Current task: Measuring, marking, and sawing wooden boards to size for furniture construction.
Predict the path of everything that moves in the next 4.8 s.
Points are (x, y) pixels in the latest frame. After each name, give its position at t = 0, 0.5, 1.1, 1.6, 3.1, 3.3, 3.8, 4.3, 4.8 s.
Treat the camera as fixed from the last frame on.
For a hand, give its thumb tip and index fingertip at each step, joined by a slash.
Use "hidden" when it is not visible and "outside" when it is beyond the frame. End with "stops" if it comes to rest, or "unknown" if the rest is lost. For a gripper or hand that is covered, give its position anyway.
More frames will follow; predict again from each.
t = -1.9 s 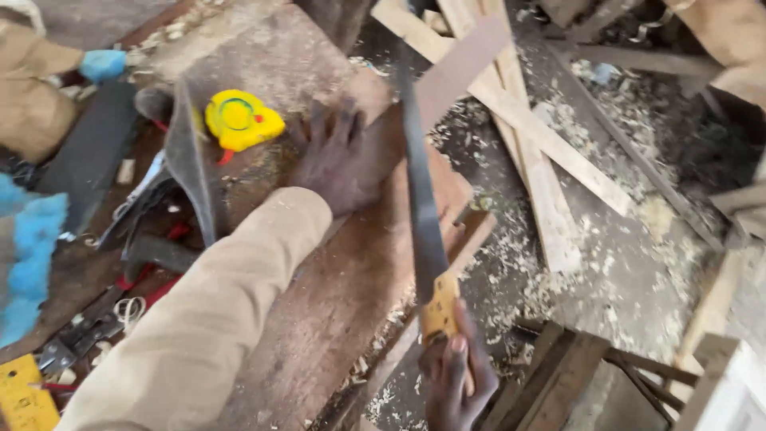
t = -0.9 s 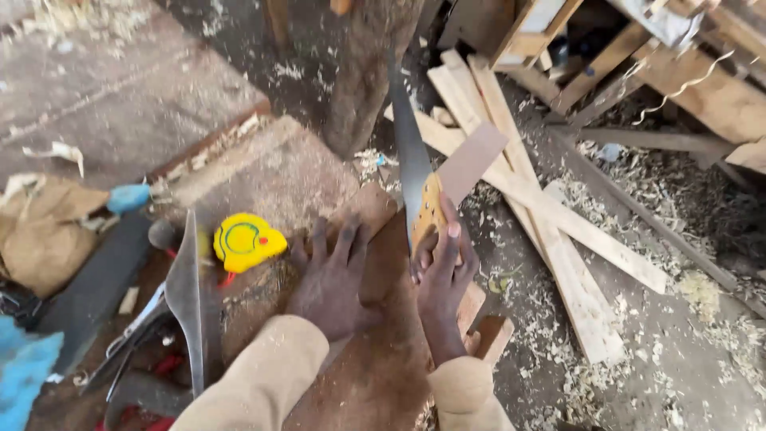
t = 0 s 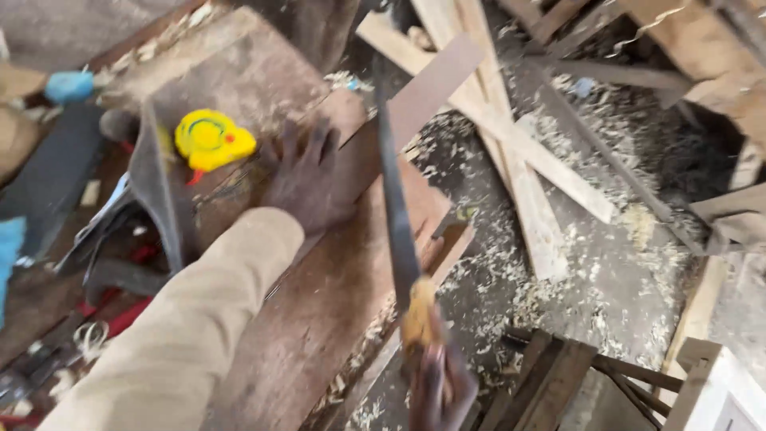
hand saw with wooden handle: (403, 245) (408, 210) (408, 243) (386, 92) (384, 201) (391, 78) (372, 80) (383, 146) (393, 211)
brown moulding strip: (361, 153) (367, 155) (362, 157) (353, 166) (353, 161) (349, 169) (346, 154) (348, 155) (355, 160)
left hand: (356, 206)/(335, 129) (357, 200)/(345, 130) (334, 197)/(333, 142) (342, 228)/(336, 134) (346, 211)/(333, 131) (344, 216)/(335, 133) (336, 205)/(331, 131) (355, 206)/(332, 128) (356, 212)/(339, 135)
right hand: (430, 273)/(416, 242) (421, 298)/(426, 257) (425, 318)/(430, 275) (396, 140)/(396, 113) (395, 278)/(388, 244) (397, 106)/(385, 90) (383, 176)/(393, 153) unknown

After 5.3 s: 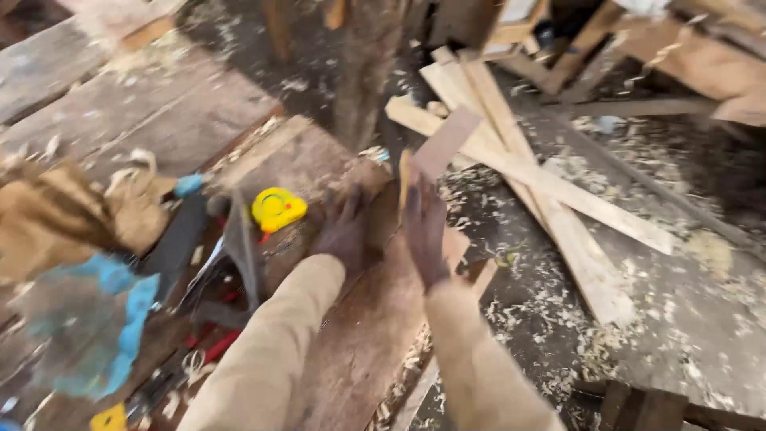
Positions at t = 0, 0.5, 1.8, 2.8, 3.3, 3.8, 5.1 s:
hand saw with wooden handle: (405, 156) (401, 144) (401, 147) (425, 290) (408, 189) (399, 141) (395, 144)
right hand: (416, 183)/(406, 182) (406, 187)/(403, 179) (413, 165)/(404, 155) (454, 377)/(449, 346) (425, 246)/(425, 218) (411, 156)/(408, 161) (416, 164)/(409, 158)

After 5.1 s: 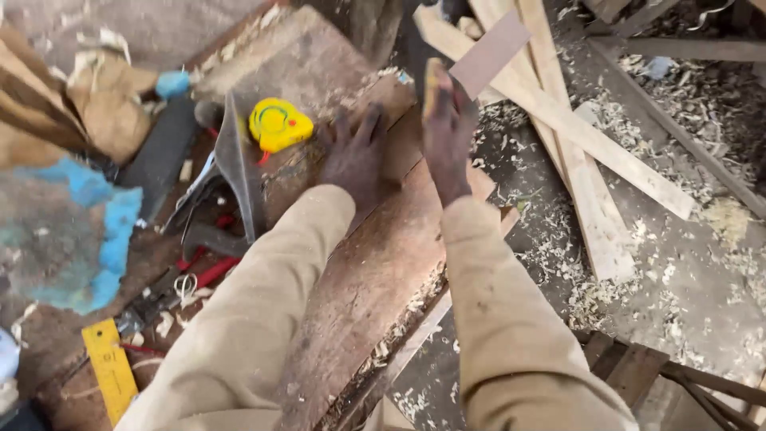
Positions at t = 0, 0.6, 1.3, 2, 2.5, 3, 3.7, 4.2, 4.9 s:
hand saw with wooden handle: (427, 66) (426, 87) (437, 85) (465, 162) (485, 306) (479, 235) (494, 267) (480, 230) (345, 263)
brown moulding strip: (401, 150) (400, 150) (407, 143) (433, 189) (431, 188) (430, 192) (422, 195) (380, 255) outside
left hand: (398, 190)/(389, 117) (399, 180)/(386, 116) (399, 186)/(393, 119) (427, 201)/(424, 185) (410, 199)/(421, 165) (414, 193)/(422, 165) (428, 199)/(416, 173) (404, 279)/(372, 235) outside
right hand: (450, 95)/(441, 87) (441, 111)/(429, 93) (458, 131)/(450, 114) (482, 247)/(480, 211) (510, 408)/(511, 366) (497, 309)/(495, 269) (508, 341)/(504, 300) (507, 339)/(502, 298) (350, 403)/(327, 359)

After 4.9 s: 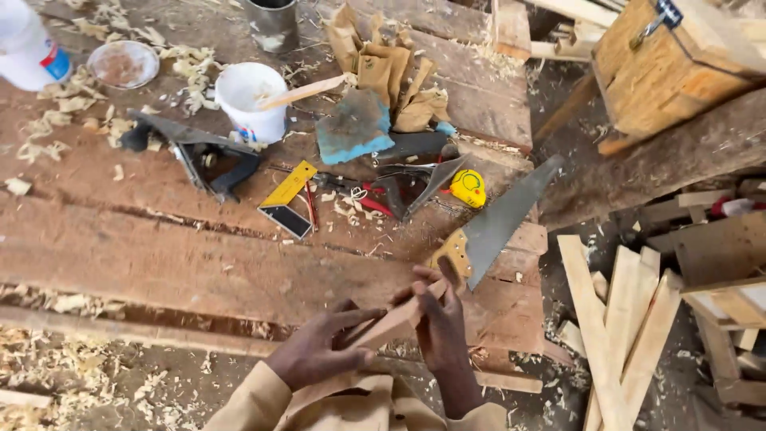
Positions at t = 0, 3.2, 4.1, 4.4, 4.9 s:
brown moulding strip: (377, 335) outside outside outside outside
red pencil: (310, 206) outside outside outside outside
left hand: (373, 353)/(380, 313) outside outside outside outside
right hand: (424, 285)/(421, 268) outside outside outside outside

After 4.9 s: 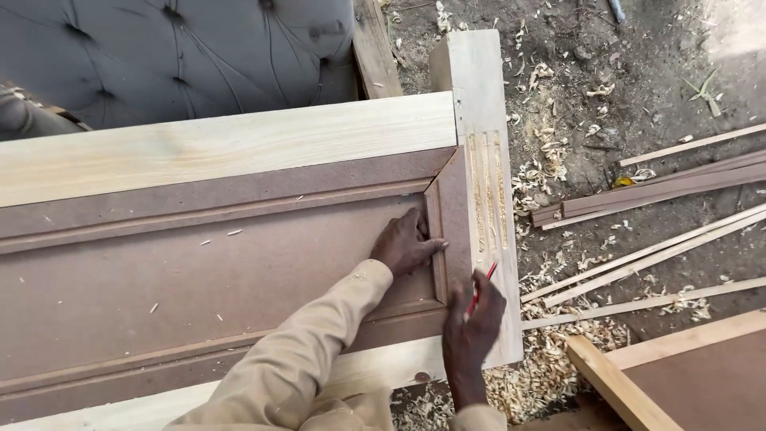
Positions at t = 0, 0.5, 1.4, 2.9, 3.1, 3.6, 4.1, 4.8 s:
brown moulding strip: (450, 233) (449, 224) (455, 224) (458, 223) (465, 225) (468, 220) (459, 207) (456, 197)
red pencil: (481, 287) (482, 257) (482, 254) (481, 276) (484, 272) (487, 266) (489, 251) (488, 254)
left hand: (446, 243)/(420, 232) (437, 223)/(425, 229) (444, 223)/(434, 234) (457, 191)/(432, 182) (486, 185)/(454, 164) (484, 178)/(456, 166) (452, 174)/(446, 158) (431, 146)/(439, 129)
right hand: (461, 286)/(477, 272) (429, 263)/(471, 251) (431, 262)/(469, 252) (432, 267)/(476, 260) (438, 260)/(484, 255) (440, 258)/(483, 251) stops

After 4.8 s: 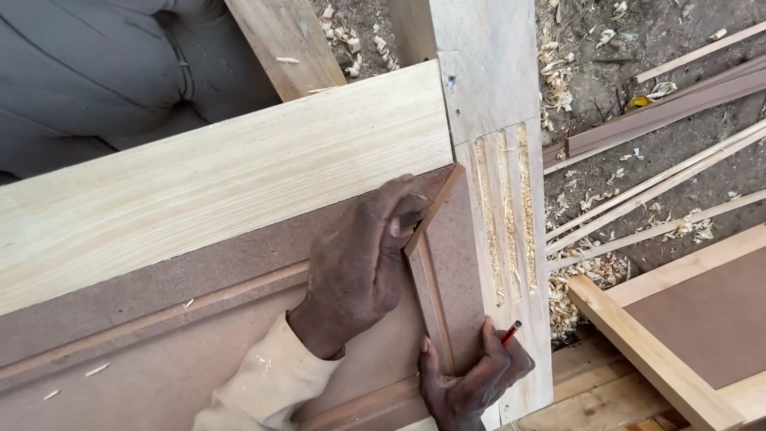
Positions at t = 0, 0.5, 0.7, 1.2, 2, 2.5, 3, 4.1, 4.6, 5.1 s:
brown moulding strip: (452, 275) (484, 293) (507, 331) (466, 320) outside outside outside outside outside outside
red pencil: (507, 335) (532, 346) (565, 399) (521, 395) hidden hidden outside outside stops
left hand: (398, 223)/(410, 181) (470, 263)/(462, 219) (472, 277)/(478, 239) (432, 287)/(426, 244) outside outside outside outside outside outside
right hand: (428, 337)/(492, 322) (478, 366)/(506, 338) (568, 401)/(553, 378) (444, 399)/(515, 378) outside outside outside outside outside outside

